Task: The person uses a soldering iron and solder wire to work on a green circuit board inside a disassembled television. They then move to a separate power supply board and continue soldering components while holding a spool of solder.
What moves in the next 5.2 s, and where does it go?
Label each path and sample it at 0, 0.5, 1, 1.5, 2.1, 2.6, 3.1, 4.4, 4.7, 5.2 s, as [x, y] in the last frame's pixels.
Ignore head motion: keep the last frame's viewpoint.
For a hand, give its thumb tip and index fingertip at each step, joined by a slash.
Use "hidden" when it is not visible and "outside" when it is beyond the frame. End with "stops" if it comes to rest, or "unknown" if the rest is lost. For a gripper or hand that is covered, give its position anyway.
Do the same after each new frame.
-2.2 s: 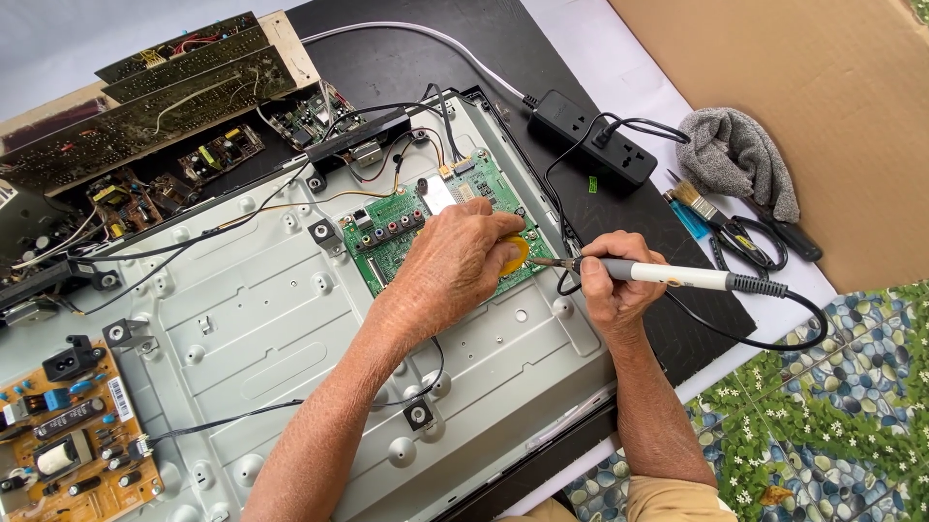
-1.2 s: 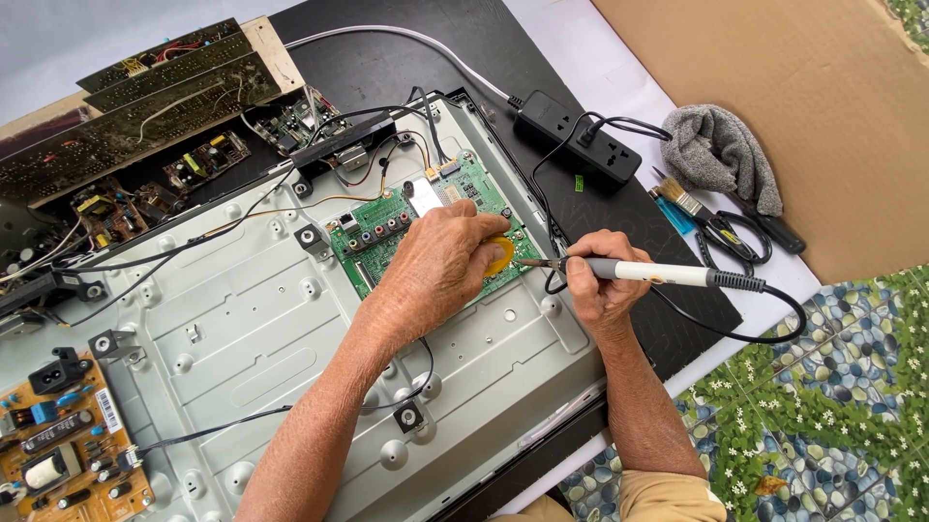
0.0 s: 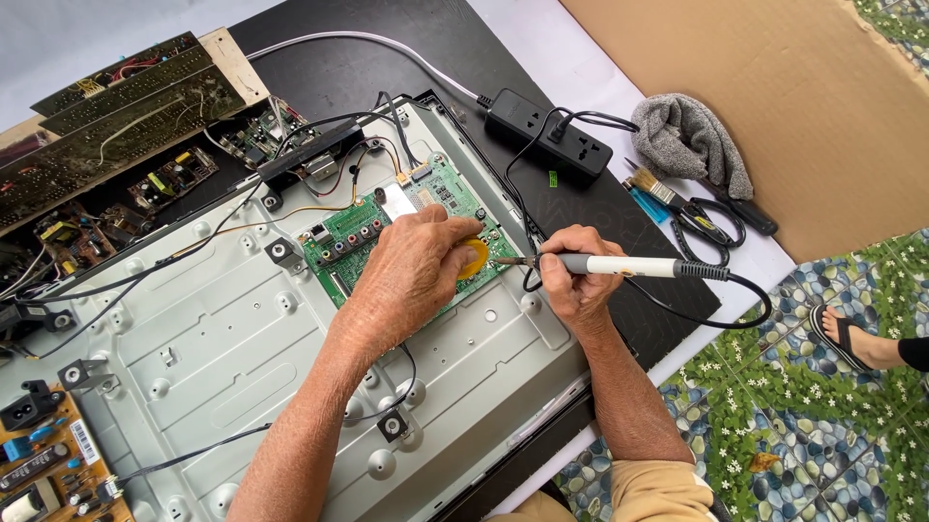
yellow solder wire spool: [472, 257] [472, 255] [471, 255] [472, 255] [469, 245] [473, 239] [473, 238] [471, 227] [480, 217] [473, 178]
left hand: [473, 253]/[481, 233] [473, 252]/[481, 232] [472, 251]/[481, 227] [472, 249]/[481, 228] [465, 239]/[477, 216] [469, 234]/[478, 213] [470, 235]/[482, 214] [468, 220]/[475, 198] [477, 211]/[485, 181] [467, 171]/[476, 155]
right hand: [545, 253]/[547, 254] [544, 251]/[546, 253] [546, 251]/[547, 253] [546, 252]/[548, 254] [567, 244]/[567, 244] [563, 237]/[564, 237] [555, 234]/[555, 234] [552, 235]/[554, 237] [549, 235]/[551, 237] [556, 244]/[557, 235]

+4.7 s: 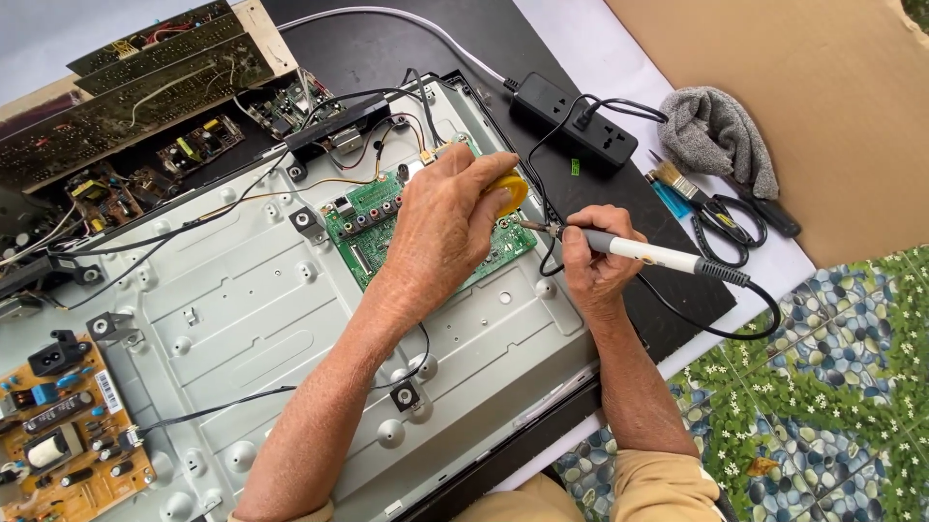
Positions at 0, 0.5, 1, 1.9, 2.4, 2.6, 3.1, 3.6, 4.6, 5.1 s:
white and grey soldering iron: [633, 251] [638, 251] [641, 254] [612, 275] [399, 312] [398, 309] [387, 337] [378, 372] [359, 399] [367, 400]
yellow solder wire spool: [508, 196] [504, 156] [398, 178] [270, 269] [278, 314] [265, 337] [264, 339] [282, 356] [283, 375] [276, 369]
left hand: [506, 189]/[515, 159] [499, 147]/[509, 132] [400, 173]/[412, 142] [260, 259]/[278, 232] [281, 313]/[262, 276] [262, 342]/[253, 297] [265, 348]/[244, 304] [269, 354]/[274, 310] [281, 357]/[302, 325] [279, 369]/[288, 337]
right hand: [573, 220]/[574, 222] [579, 230]/[581, 221] [581, 232]/[584, 222] [558, 236]/[572, 226] [357, 326]/[353, 263] [349, 322]/[347, 261] [340, 320]/[347, 310] [339, 349]/[333, 352] [342, 394]/[326, 413] [349, 387]/[332, 408]

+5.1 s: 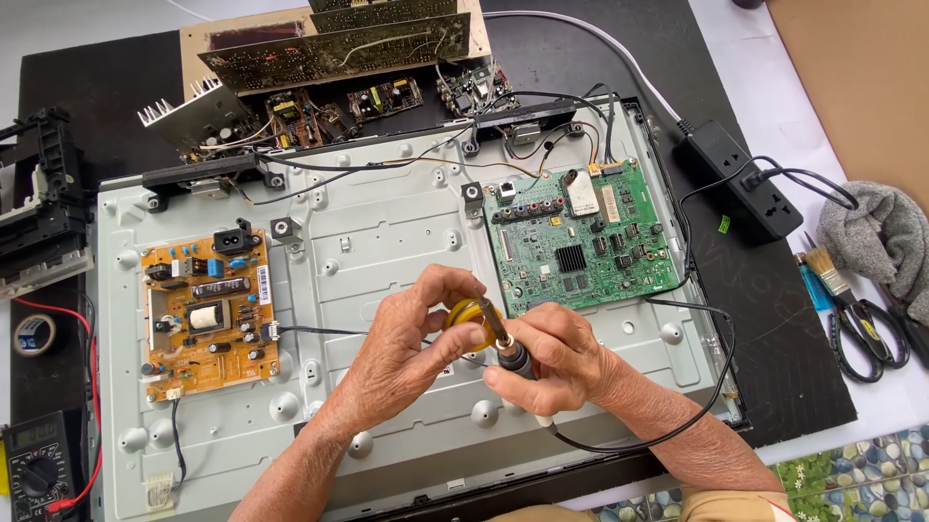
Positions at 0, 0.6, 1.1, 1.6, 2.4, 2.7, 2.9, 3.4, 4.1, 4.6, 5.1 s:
white and grey soldering iron: [525, 381] [526, 355] [513, 366] [528, 368] [539, 376] [540, 394] [534, 387] [552, 383] hidden hidden [702, 282]
yellow solder wire spool: [469, 323] [477, 306] [472, 312] [494, 302] [487, 312] [477, 323] [466, 332] [413, 351] [302, 401] [278, 389] [177, 398]
left hand: [478, 325]/[481, 298] [485, 329]/[485, 267] [470, 333]/[474, 277] [492, 323]/[490, 260] [485, 337]/[483, 275] [476, 346]/[473, 284] [460, 350]/[459, 291] [402, 371]/[403, 317] [297, 430]/[274, 370] [276, 419]/[241, 361] [187, 415]/[135, 378]
right hand: [507, 363]/[494, 377] [514, 347]/[491, 356] [497, 348]/[475, 367] [515, 349]/[493, 366] [503, 337]/[506, 361] [509, 346]/[504, 383] [503, 352]/[501, 365] [516, 328]/[528, 344] unknown

